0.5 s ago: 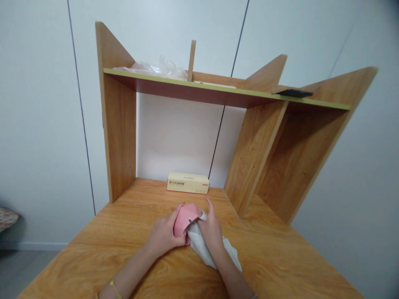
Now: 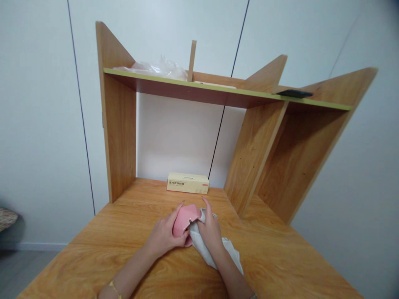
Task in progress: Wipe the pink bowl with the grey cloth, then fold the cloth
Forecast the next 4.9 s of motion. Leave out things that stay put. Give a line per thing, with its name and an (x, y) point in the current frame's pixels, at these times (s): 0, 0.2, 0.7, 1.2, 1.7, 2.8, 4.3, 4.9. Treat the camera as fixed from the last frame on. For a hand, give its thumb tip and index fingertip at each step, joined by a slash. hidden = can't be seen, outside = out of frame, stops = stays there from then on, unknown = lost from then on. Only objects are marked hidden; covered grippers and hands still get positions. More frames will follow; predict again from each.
pink bowl: (185, 222) (186, 222) (185, 217) (184, 218) (183, 219) (187, 215) (190, 201) (220, 211)
grey cloth: (210, 243) (211, 244) (211, 244) (212, 244) (209, 242) (209, 240) (203, 261) (204, 256)
left hand: (185, 234)/(182, 203) (187, 234)/(182, 202) (185, 220)/(173, 196) unknown
right hand: (200, 220)/(202, 199) (200, 220)/(201, 200) (199, 217)/(201, 203) (202, 217)/(203, 202) (199, 215)/(204, 200) (203, 213)/(206, 202) (200, 200)/(198, 198) (230, 207)/(224, 214)

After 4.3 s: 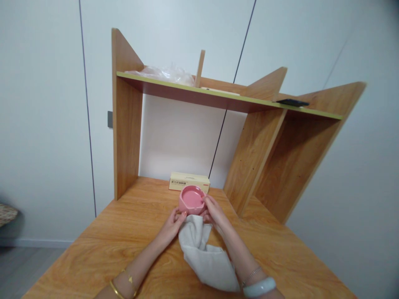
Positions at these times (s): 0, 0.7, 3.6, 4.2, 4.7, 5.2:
pink bowl: (193, 200) (220, 210) (222, 207) stops
grey cloth: (206, 256) (206, 251) (214, 279) (212, 263) (212, 263) (191, 210)
left hand: (187, 214)/(186, 211) (185, 221)/(186, 223) (175, 267)/(182, 267) (188, 216)/(191, 207) (164, 267)/(176, 253) (160, 201)/(161, 200)
right hand: (202, 199)/(200, 197) (230, 206)/(224, 213) outside (264, 260)/(261, 256) outside/(248, 285) (223, 211)/(222, 210)

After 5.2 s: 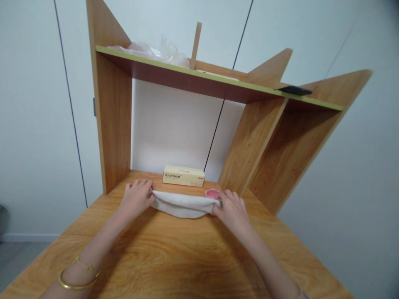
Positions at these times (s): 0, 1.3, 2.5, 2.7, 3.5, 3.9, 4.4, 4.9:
grey cloth: (185, 203) (166, 201) (179, 244) (178, 234) (193, 230) (162, 234) (164, 234) (213, 226)
left hand: (151, 195)/(152, 194) (145, 195)/(145, 195) (142, 236)/(147, 235) (146, 223)/(147, 222) (182, 248)/(191, 236) (157, 199)/(158, 198) (147, 199)/(152, 199) (153, 204)/(159, 205)
right hand: (217, 204)/(216, 203) (189, 212)/(191, 208) (225, 258)/(215, 259) (211, 225)/(207, 222) (221, 222)/(223, 217) (158, 221)/(156, 208) (179, 231)/(182, 218) (228, 217)/(226, 208)

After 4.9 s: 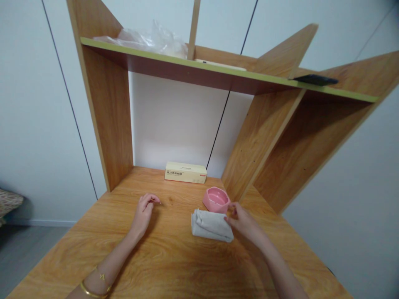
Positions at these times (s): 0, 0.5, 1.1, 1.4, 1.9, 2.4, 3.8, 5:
left hand: (152, 204)/(158, 205) (156, 207)/(161, 209) (164, 222)/(168, 224) (165, 222)/(168, 224) (165, 223)/(168, 225) stops
right hand: (229, 217)/(227, 208) (217, 205)/(211, 206) (172, 238)/(163, 224) (172, 240)/(164, 224) stops

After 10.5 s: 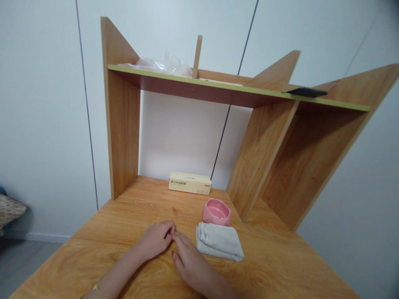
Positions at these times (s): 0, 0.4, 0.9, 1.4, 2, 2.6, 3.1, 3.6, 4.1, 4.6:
pink bowl: (216, 213) (216, 213) (216, 213) (216, 213) (190, 203) (154, 200) stops
grey cloth: (219, 242) (219, 242) (219, 242) (219, 242) (219, 242) (219, 242) (213, 238) (180, 224) (146, 224) (148, 224)
left hand: (167, 238)/(173, 238) (167, 238)/(173, 239) (168, 239)/(174, 240) (175, 263)/(177, 270) (176, 265)/(179, 272) (176, 264)/(178, 270) (180, 274)/(183, 281) (184, 275)/(188, 282) unknown
right hand: (177, 256)/(167, 237) (176, 256)/(167, 237) (182, 245)/(169, 237) (226, 209)/(229, 213) (200, 199)/(199, 211) (163, 196)/(161, 200) (205, 239)/(203, 235) (179, 232)/(172, 228) (154, 220)/(152, 212) (190, 236)/(184, 220)

